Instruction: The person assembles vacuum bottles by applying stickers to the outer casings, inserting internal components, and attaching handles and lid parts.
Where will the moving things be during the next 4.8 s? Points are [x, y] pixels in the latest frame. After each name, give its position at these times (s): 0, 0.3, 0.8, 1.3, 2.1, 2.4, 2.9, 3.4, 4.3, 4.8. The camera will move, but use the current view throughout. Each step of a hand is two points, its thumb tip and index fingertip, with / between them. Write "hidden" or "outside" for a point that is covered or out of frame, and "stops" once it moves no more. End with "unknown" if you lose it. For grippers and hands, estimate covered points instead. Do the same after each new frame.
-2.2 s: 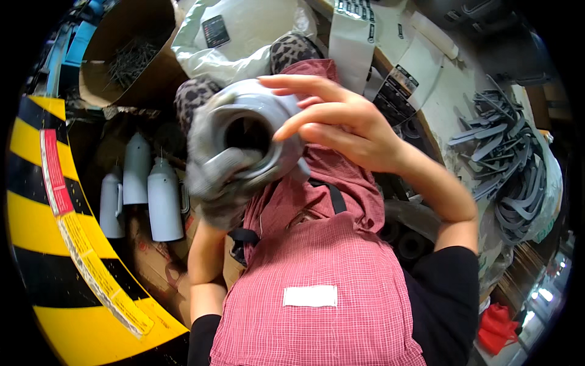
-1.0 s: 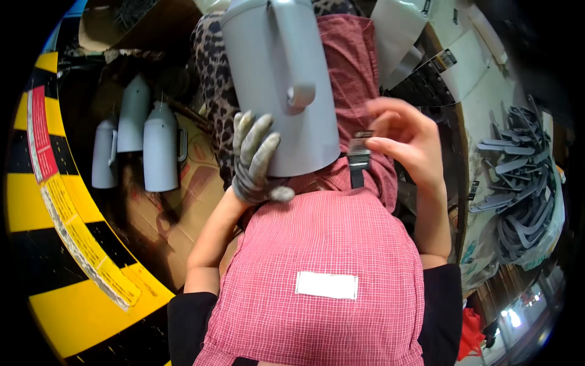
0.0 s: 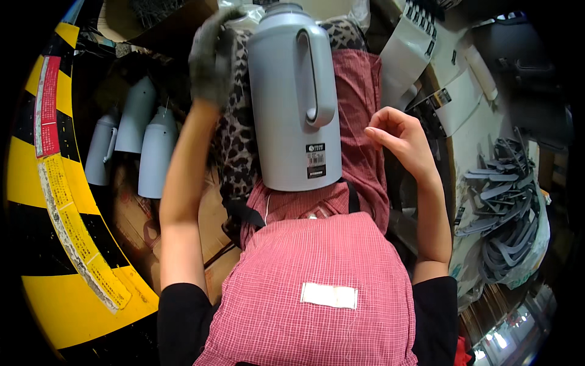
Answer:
gray vacuum bottle casing: [292, 104] [292, 113] [279, 99] [289, 100] [296, 97] [298, 96] [295, 96] stops
black rectangular label sticker: [315, 160] [334, 176] hidden hidden hidden hidden hidden hidden hidden hidden
narrow black logo sticker: hidden hidden hidden [429, 51] [425, 51] [426, 52] [425, 50] [427, 50] [291, 49] [279, 34]
left hand: [231, 31]/[247, 16] [249, 13]/[249, 6] [245, 11]/[248, 11] [259, 5]/[261, 5] [261, 4]/outside [254, 27]/[257, 15] [237, 58]/[241, 46] [229, 77]/[238, 67] [249, 46]/[269, 49] [260, 35]/[268, 44]
right hand: [367, 128]/[371, 128] [363, 54]/[366, 55] [338, 6]/[338, 7] [409, 6]/outside [427, 50]/[429, 42] [429, 47]/[430, 42] [428, 44]/[428, 38] [429, 43]/[430, 40] [310, 49]/[313, 47] [295, 38]/[302, 37]

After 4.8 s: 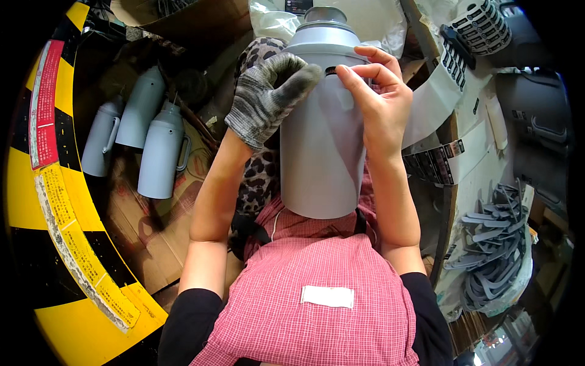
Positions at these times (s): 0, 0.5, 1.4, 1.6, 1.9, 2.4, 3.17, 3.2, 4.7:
gray vacuum bottle casing: [323, 124] [323, 122] [323, 121] [324, 122] [327, 125] [278, 108] [274, 132] [274, 129] [379, 152]
narrow black logo sticker: [330, 70] [323, 66] [324, 66] [324, 66] [329, 70] [269, 50] [217, 141] [216, 136] [302, 182]
left hand: [307, 63]/[310, 72] [300, 47]/[304, 59] [308, 60]/[295, 58] [306, 60]/[292, 58] [297, 40]/[282, 16] [287, 20]/[309, 7] [194, 38]/[209, 30] [197, 37]/[212, 31] [305, 117]/[307, 98]
right hand: [341, 71]/[346, 71] [343, 67]/[348, 67] [340, 64]/[346, 62] [338, 64]/[350, 65] [396, 100]/[399, 94] [381, 260]/[380, 259] [336, 267]/[340, 260] [335, 274]/[339, 267] [427, 294]/[448, 293]

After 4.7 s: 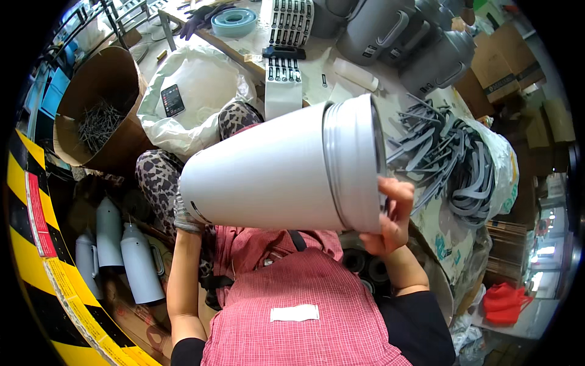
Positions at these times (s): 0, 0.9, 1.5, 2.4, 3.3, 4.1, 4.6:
gray vacuum bottle casing: [263, 169] [234, 192] [181, 176] [193, 180] [223, 213] [216, 231] [251, 230]
round gray base cap: [356, 165] [279, 218] [258, 178] [253, 173] [249, 161] hidden hidden
gray U-shaped carry handle: hidden hidden hidden [470, 104] [284, 93] [168, 137] [182, 143]
left hand: [209, 181]/[205, 167] [130, 161]/[138, 145] [107, 210]/[82, 157] [128, 229]/[97, 182] [256, 260]/[204, 217] [158, 229]/[140, 214] [175, 188]/[186, 179]
right hand: [355, 233]/[365, 214] [463, 127]/[463, 126] [474, 124]/[478, 120] [456, 98]/[462, 91] [272, 114]/[302, 63] [237, 156]/[232, 110] [255, 155]/[252, 115]

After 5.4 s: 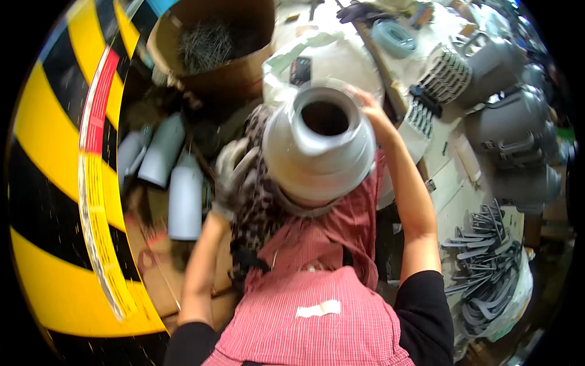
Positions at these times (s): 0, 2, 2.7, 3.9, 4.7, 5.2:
gray vacuum bottle casing: [320, 148] [502, 144] stops
gray vacuum bottle casing: [186, 199] [181, 205] [302, 179] [174, 4] [328, 184] [332, 197]
bottle mouth sealing ring: hidden hidden hidden hidden [351, 115] [337, 181]
left hand: [255, 165]/[248, 140] [176, 224]/[180, 229] [234, 194]/[241, 183] outside [327, 244]/[327, 167] [341, 210]/[324, 171]
right hand: [341, 101]/[327, 90] [500, 116]/[501, 105] [431, 109]/[386, 10] [329, 72]/[327, 72] [362, 100]/[363, 96] [349, 180]/[341, 165]

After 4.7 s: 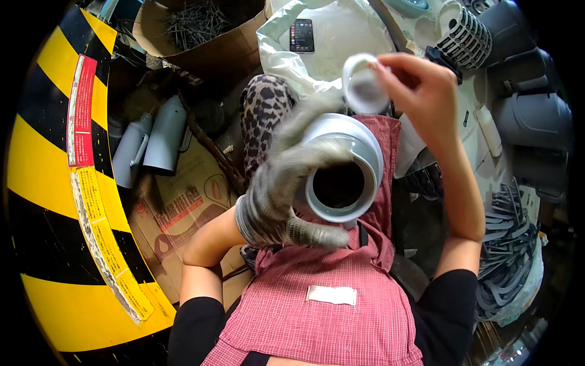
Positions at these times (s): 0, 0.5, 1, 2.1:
gray vacuum bottle casing: [340, 169] [346, 185] [352, 180] [358, 192]
bottle mouth sealing ring: [366, 84] [351, 165] [356, 166] [354, 180]
left hand: [340, 240]/[337, 155] [355, 200]/[335, 154] [356, 197]/[336, 152] [366, 211]/[361, 198]
right hand: [378, 66]/[378, 61] [365, 163]/[356, 147] [372, 198]/[374, 181] [371, 198]/[364, 188]

